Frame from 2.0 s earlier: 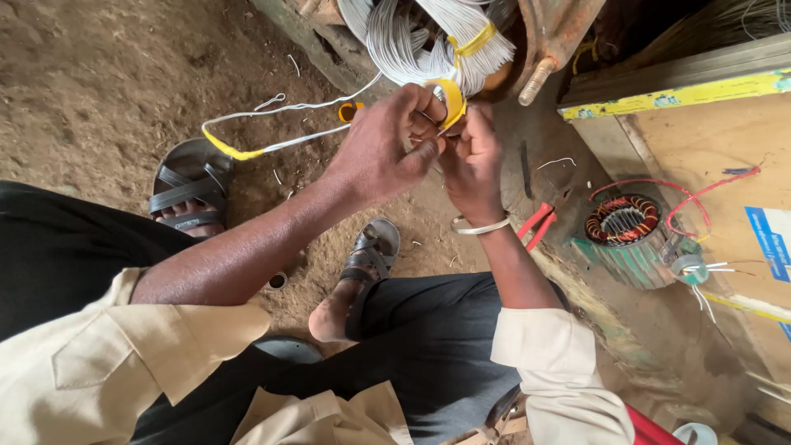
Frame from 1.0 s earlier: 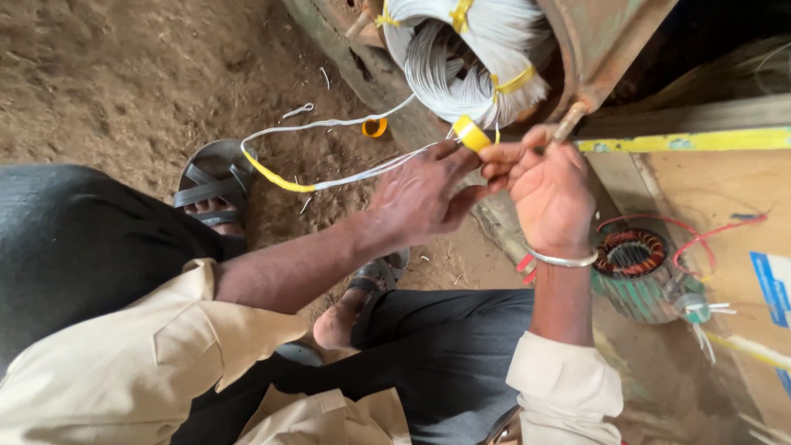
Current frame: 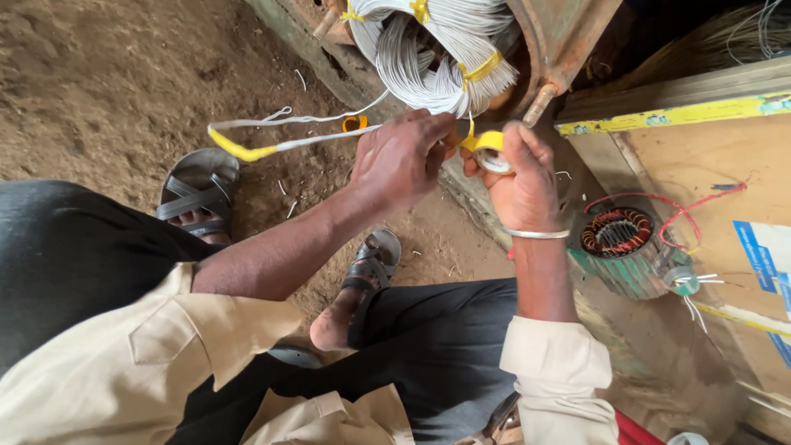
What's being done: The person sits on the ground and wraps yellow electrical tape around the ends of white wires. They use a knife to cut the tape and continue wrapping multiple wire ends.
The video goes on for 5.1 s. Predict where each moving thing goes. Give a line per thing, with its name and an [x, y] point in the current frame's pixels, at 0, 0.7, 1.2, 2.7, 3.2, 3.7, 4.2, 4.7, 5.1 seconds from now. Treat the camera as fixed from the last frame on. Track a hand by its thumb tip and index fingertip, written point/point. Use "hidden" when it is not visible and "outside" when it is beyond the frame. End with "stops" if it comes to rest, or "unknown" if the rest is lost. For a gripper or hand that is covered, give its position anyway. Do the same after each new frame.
yellow electrical tape roll: [491, 151] [459, 113] [484, 139] [484, 134] [496, 132] [449, 111] [448, 117] [456, 122] [480, 127]
long white wire loop with yellow taped joint: [247, 155] [258, 166] [249, 153] [246, 159] [249, 150] [269, 198] [264, 192] [252, 173] [249, 158]
short white wire lead with yellow tape: [471, 127] [451, 148] [477, 117] [471, 120] [472, 117] [467, 137] [460, 145] [450, 143] [471, 111]
left hand: [437, 150]/[449, 140] [454, 163]/[456, 134] [457, 134]/[463, 115] [475, 136]/[462, 121] [439, 128]/[460, 108] [429, 176]/[446, 152] [440, 173]/[443, 121] [452, 152]/[460, 142] [459, 142]/[449, 128]
right hand: [518, 135]/[497, 145] [477, 140]/[469, 125] [507, 136]/[491, 146] [487, 151]/[485, 145] [521, 138]/[521, 152] [502, 131]/[508, 99] [461, 141]/[466, 119] [461, 137]/[463, 129] [493, 132]/[472, 126]

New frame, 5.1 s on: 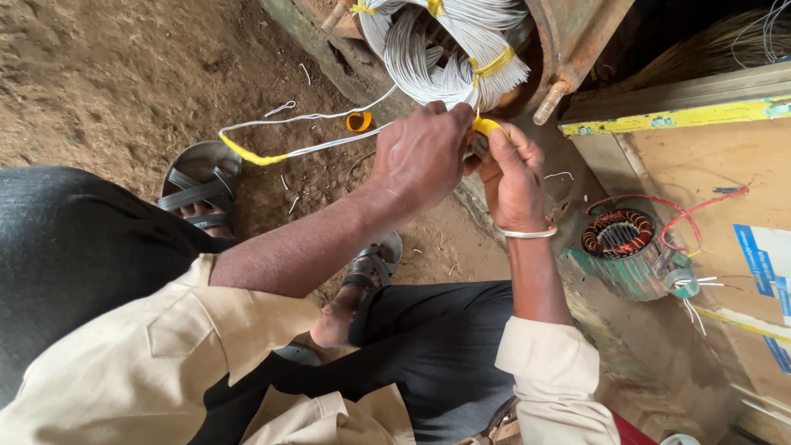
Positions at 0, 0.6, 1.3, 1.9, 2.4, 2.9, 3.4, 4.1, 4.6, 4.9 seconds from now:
yellow electrical tape roll: [486, 131] [505, 132] [450, 114] [456, 116] [483, 132] [485, 136] [496, 130] [449, 122] [461, 127] [461, 126]
long white wire loop with yellow taped joint: [257, 159] [264, 160] [277, 188] [285, 195] [279, 184] [254, 157] [268, 161] [264, 184] [274, 185] [275, 179]
short white wire lead with yellow tape: [477, 115] [479, 120] [455, 146] [459, 149] [465, 141] [476, 121] [479, 120] [463, 140] stops
left hand: [465, 146]/[455, 131] [438, 141]/[464, 123] [447, 172]/[444, 124] [440, 186]/[454, 134] [452, 161]/[457, 131] [440, 132]/[461, 120] [443, 142]/[474, 119] [433, 181]/[451, 127] [458, 170]/[469, 144] [458, 168]/[469, 165]
right hand: [499, 136]/[478, 131] [506, 136]/[501, 134] [492, 143]/[508, 101] [468, 139]/[469, 126] [484, 149]/[486, 135] [492, 136]/[506, 157] [509, 135]/[512, 129] [483, 129]/[489, 123] [455, 156]/[478, 125] [448, 144]/[464, 135]

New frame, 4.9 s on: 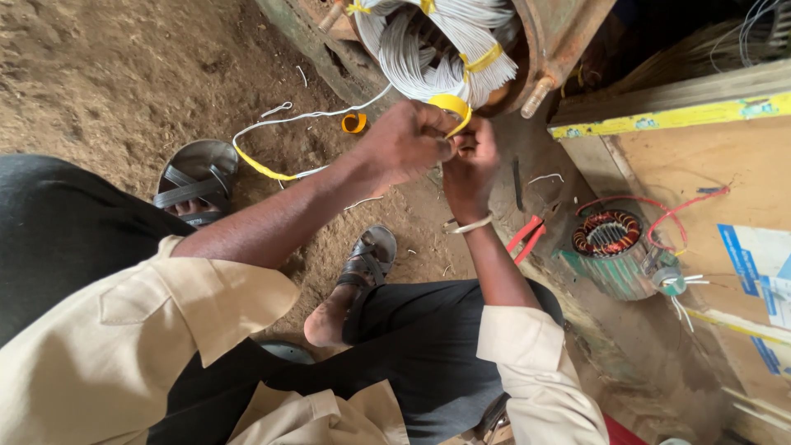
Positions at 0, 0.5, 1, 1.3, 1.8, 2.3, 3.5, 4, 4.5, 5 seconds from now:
yellow electrical tape roll: [450, 114] [489, 136] [484, 140] [481, 145] [481, 148] [480, 141] [436, 209] [429, 204] stops
long white wire loop with yellow taped joint: [266, 171] [265, 183] [265, 196] [261, 189] [261, 181] [258, 179] [271, 188] stops
short white wire lead with yellow tape: [451, 136] [469, 120] [470, 107] [469, 107] [473, 114] [470, 111] [470, 122] [472, 119] [471, 103] [483, 118]
left hand: [448, 155]/[458, 153] [461, 129]/[458, 130] [482, 110]/[469, 134] [485, 117]/[461, 133] [479, 122]/[466, 143] [478, 117]/[459, 145] [484, 122]/[456, 126] [463, 116]/[469, 135] [468, 107]/[457, 130] [463, 105]/[468, 123]
right hand: [438, 134]/[453, 125] [482, 144]/[500, 136] [500, 113]/[483, 113] [498, 124]/[497, 125] [497, 137]/[467, 137] [480, 144]/[479, 145] [424, 215]/[427, 194] stops

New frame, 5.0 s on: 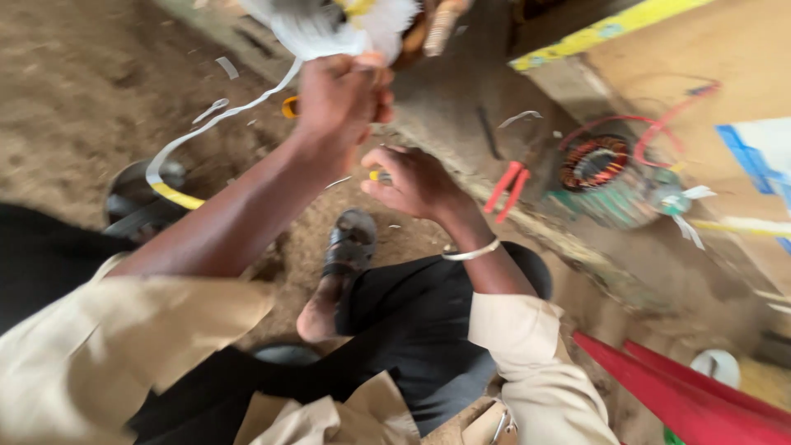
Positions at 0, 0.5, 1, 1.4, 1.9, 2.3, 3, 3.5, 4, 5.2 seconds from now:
yellow electrical tape roll: [379, 177] [475, 159] [478, 150] [407, 178] [409, 124] [411, 122] [396, 139] [384, 137] [381, 137] [372, 140]
long white wire loop with yellow taped joint: [179, 198] [195, 205] [224, 204] [175, 163] [202, 185] stops
short white wire lead with yellow tape: [379, 74] [392, 89] [392, 89] [382, 105] [389, 89] [387, 96] [399, 90] [394, 90] [394, 87] [384, 78]
left hand: [375, 65]/[387, 84] [385, 136]/[355, 88] [356, 214]/[370, 208] [324, 153]/[347, 103] [348, 153]/[389, 107] [354, 143]/[372, 134] [362, 139]/[380, 118] [377, 139]/[381, 110] [372, 127]/[374, 122] [351, 126]/[371, 118]
right hand: [371, 190]/[376, 167] [463, 161]/[476, 141] [485, 149]/[478, 147] [418, 191]/[405, 172] [445, 124]/[426, 130] [445, 112]/[420, 124] [394, 153]/[403, 136] [375, 153]/[392, 131] [371, 155]/[388, 135] [370, 159]/[384, 158]

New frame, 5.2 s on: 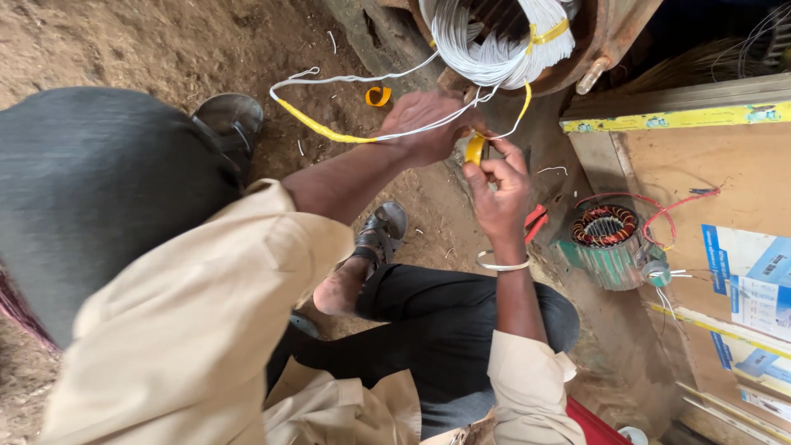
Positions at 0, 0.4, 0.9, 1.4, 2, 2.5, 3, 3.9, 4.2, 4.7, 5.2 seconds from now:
yellow electrical tape roll: [476, 150] [485, 153] [487, 125] [481, 142] [475, 163] [475, 163] [480, 153] [484, 137] [496, 137] [497, 130] [497, 123]
long white wire loop with yellow taped joint: [321, 130] [321, 130] [321, 130] [321, 130] [317, 164] [337, 148] [327, 122] stops
short white wire lead with yellow tape: [526, 103] [525, 104] [514, 111] [520, 115] [517, 123] [526, 117] [528, 109] stops
left hand: [462, 130]/[481, 130] [468, 131]/[476, 121] [475, 150]/[471, 132] [485, 128]/[476, 120] [445, 124]/[457, 113] [426, 120]/[452, 86] [469, 137]/[477, 129] [465, 136]/[479, 125] [464, 133]/[480, 122] [475, 135]/[478, 125] [475, 133]/[476, 130]
right hand: [465, 166]/[474, 169] [472, 174]/[474, 161] [501, 144]/[524, 128] [477, 172]/[491, 132] [503, 148]/[498, 141] [499, 139]/[497, 131] [495, 143]/[507, 133] [479, 153]/[500, 112] [497, 148]/[499, 124] [493, 107]/[509, 105] [500, 123]/[519, 115]

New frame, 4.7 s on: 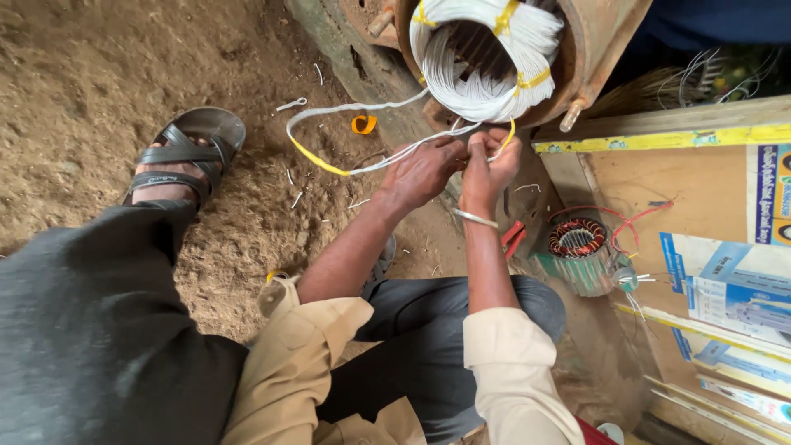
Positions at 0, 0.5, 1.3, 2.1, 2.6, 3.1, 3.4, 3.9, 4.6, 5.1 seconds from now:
yellow electrical tape roll: [482, 158] [481, 150] [474, 168] [481, 186] [472, 171] [481, 151] [490, 182] [477, 138] [487, 183] [475, 168]
right hand: [476, 135]/[491, 132] [483, 148]/[500, 141] [479, 153]/[505, 133] [481, 177]/[500, 156] [487, 157]/[511, 129] [486, 133]/[511, 118] [490, 170]/[506, 147] [488, 144]/[515, 126] [488, 163]/[502, 146] [473, 141]/[471, 143]

